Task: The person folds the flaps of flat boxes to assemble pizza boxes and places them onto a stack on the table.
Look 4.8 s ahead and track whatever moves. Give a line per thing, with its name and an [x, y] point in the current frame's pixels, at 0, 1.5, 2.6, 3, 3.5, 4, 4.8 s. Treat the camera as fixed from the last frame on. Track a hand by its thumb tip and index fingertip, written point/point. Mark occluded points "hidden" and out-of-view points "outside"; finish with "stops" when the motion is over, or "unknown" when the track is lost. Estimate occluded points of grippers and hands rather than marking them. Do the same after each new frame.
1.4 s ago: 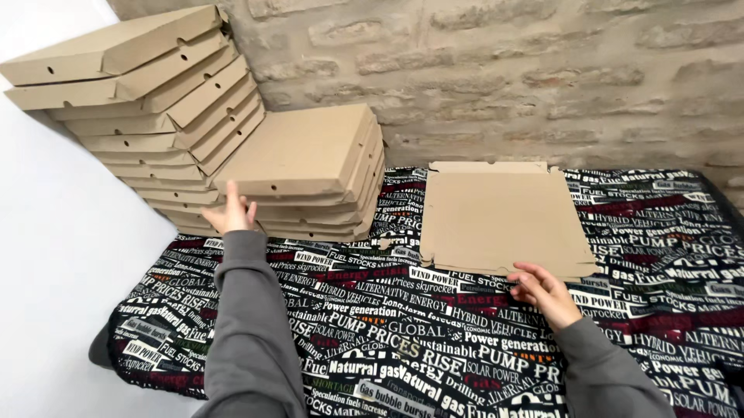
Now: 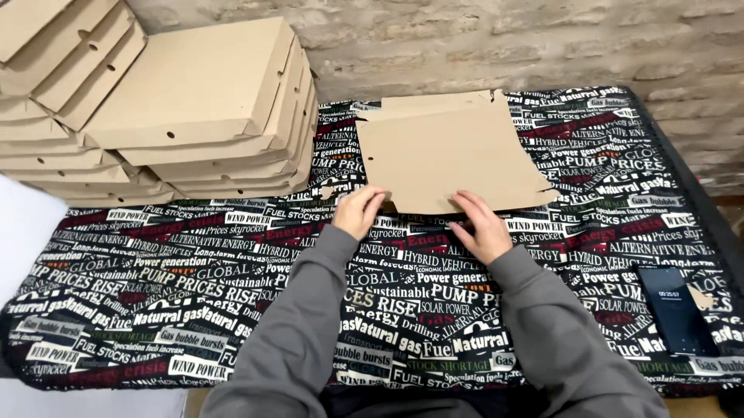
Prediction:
brown cardboard pizza box lid: [448, 160] [443, 175] [445, 176] [443, 176] [445, 176] [444, 177] [442, 185]
left hand: [383, 197]/[388, 195] [365, 223]/[360, 194] [397, 244]/[391, 244] [399, 250]/[397, 247] [395, 246]/[397, 245] [378, 227]/[391, 215] [390, 239]/[363, 201]
right hand: [451, 224]/[451, 197] [499, 196]/[498, 223] [438, 232]/[438, 229] [437, 240]/[434, 229] [439, 241]/[433, 234] [450, 243]/[439, 246] [455, 255]/[439, 236]

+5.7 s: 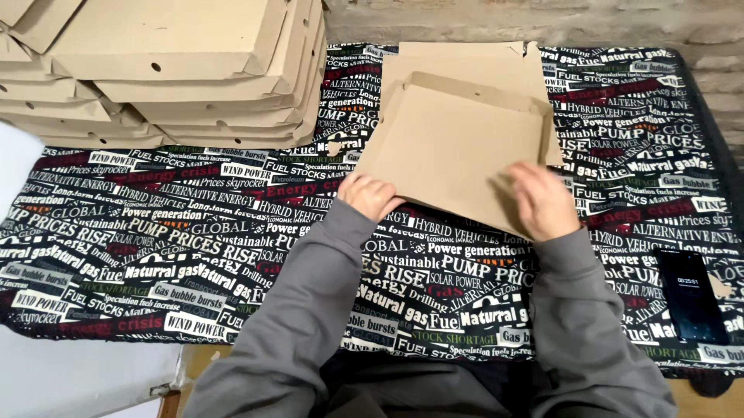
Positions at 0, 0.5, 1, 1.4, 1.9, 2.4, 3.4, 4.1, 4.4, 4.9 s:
brown cardboard pizza box lid: [459, 149] [459, 137] [461, 134] [463, 135] [465, 133] [453, 105] outside outside stops
brown cardboard pizza box base: [465, 59] [465, 59] [465, 59] [465, 59] [465, 59] [465, 59] [465, 59] [477, 107] [475, 102] [465, 137]
left hand: [402, 199]/[389, 196] [382, 215]/[382, 207] [390, 200]/[388, 199] [397, 200]/[398, 198] [401, 197]/[398, 187] [371, 172]/[370, 170] [126, 88]/[105, 71] [403, 177]/[401, 152] [410, 159]/[406, 158] [376, 213]/[381, 201]
right hand: [511, 186]/[503, 168] [485, 197]/[479, 191] [478, 205]/[468, 199] [480, 203]/[470, 199] [475, 203]/[463, 194] [563, 169]/[592, 142] [476, 196]/[483, 163] [475, 195]/[480, 170] [481, 188]/[491, 161] [471, 193]/[471, 189]

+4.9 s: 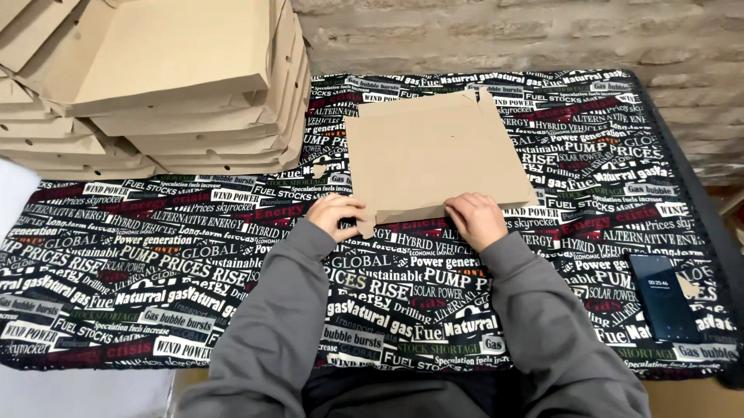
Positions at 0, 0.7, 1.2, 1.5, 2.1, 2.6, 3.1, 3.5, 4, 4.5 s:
brown cardboard pizza box base: [432, 157] [436, 159] [426, 215] [420, 240] [424, 239] [418, 249] [418, 251] [414, 252] [412, 248] [431, 227]
left hand: [359, 231]/[363, 219] [384, 223]/[381, 211] [356, 283]/[352, 283] [352, 262]/[349, 235] [367, 164]/[372, 154] [368, 170]/[372, 166] [368, 168]/[373, 162] [367, 168]/[373, 163] [351, 182]/[342, 161] [352, 232]/[349, 206]
right hand: [447, 208]/[447, 205] [432, 221]/[428, 215] [505, 190]/[517, 183] [493, 194]/[505, 183] [494, 196]/[502, 171] [508, 174]/[507, 169] [480, 192]/[476, 177] [473, 188]/[468, 167] [488, 203]/[488, 184] [491, 192]/[504, 195]

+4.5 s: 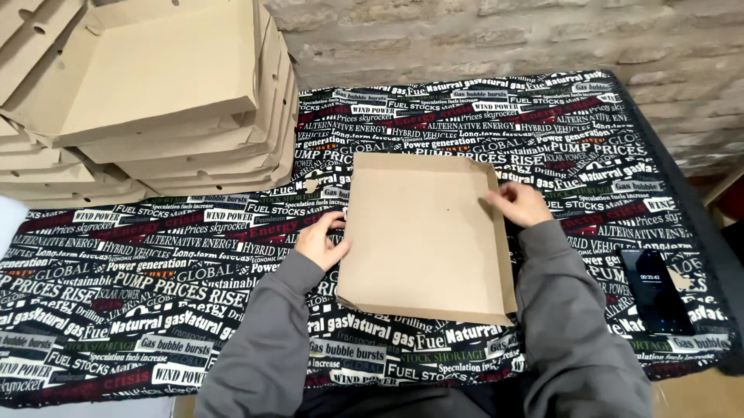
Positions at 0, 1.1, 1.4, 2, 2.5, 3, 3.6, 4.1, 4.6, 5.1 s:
brown cardboard pizza box lid: [160, 67] [164, 61] [161, 64] [150, 72] [221, 65] [387, 160] [438, 176] [426, 195] [425, 207] [429, 210]
brown cardboard pizza box base: [425, 235] [431, 215] [427, 212] [421, 220] [418, 226] hidden hidden hidden hidden hidden
left hand: [348, 243]/[343, 216] [273, 121]/[253, 83] [263, 110]/[246, 75] [247, 114]/[250, 105] [196, 187]/[129, 173] [181, 171]/[228, 152] [360, 248]/[361, 232] [354, 244]/[343, 241] [361, 256]/[341, 248] [361, 223]/[337, 212]
right hand: [482, 194]/[495, 196] [492, 195]/[494, 178] [491, 196]/[494, 180] [483, 199]/[489, 186] [507, 179]/[511, 170] [534, 226]/[502, 173] [532, 224]/[537, 209] [500, 230]/[512, 225] [498, 239]/[511, 234] [498, 222]/[523, 204]

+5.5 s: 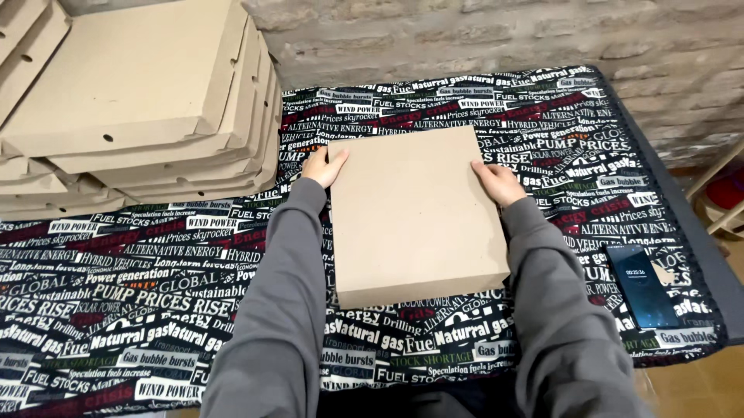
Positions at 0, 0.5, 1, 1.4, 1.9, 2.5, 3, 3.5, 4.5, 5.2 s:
brown cardboard pizza box lid: [414, 214] [409, 220] [407, 221] [407, 228] [408, 231] [411, 246] [410, 256] [393, 249] [176, 98] [104, 62]
left hand: [350, 150]/[332, 151] [345, 149]/[334, 151] [347, 149]/[333, 155] [338, 159]/[325, 160] [342, 232]/[317, 235] [361, 281]/[334, 253] [350, 300]/[332, 270] [320, 302]/[310, 263] [57, 212]/[10, 166] [75, 150]/[11, 121]
right hand: [468, 162]/[475, 172] [468, 165]/[471, 178] [467, 165]/[470, 176] [458, 175]/[468, 170] [475, 224]/[491, 229] [482, 270]/[492, 249] [500, 274]/[499, 252] [494, 281]/[491, 256] [297, 119]/[302, 100] [186, 108]/[199, 75]

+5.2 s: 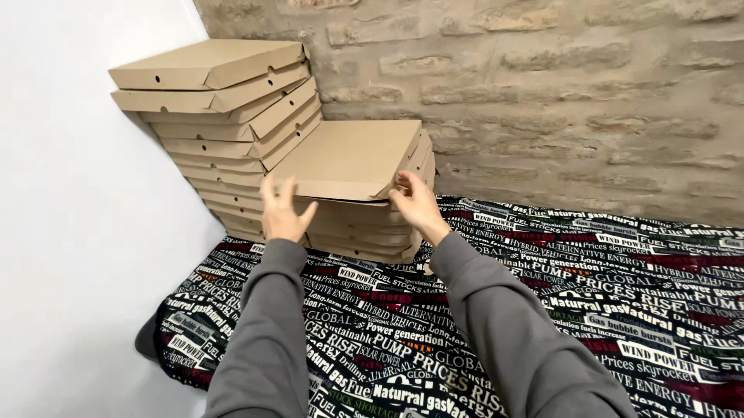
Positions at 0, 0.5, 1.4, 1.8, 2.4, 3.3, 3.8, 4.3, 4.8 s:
left hand: [313, 201]/[294, 179] [336, 196]/[337, 175] [359, 204]/[349, 193] [367, 203]/[348, 196] [371, 199]/[359, 189] [477, 315]/[467, 289] [493, 321]/[476, 273] [405, 276]/[447, 262] [444, 288]/[457, 266]
right hand: [388, 191]/[399, 173] [387, 192]/[385, 174] [393, 173]/[389, 163] [400, 163]/[397, 161] [404, 199]/[395, 176] [577, 335]/[580, 315] [562, 329]/[580, 293] [677, 334]/[618, 295] [635, 319]/[608, 297]

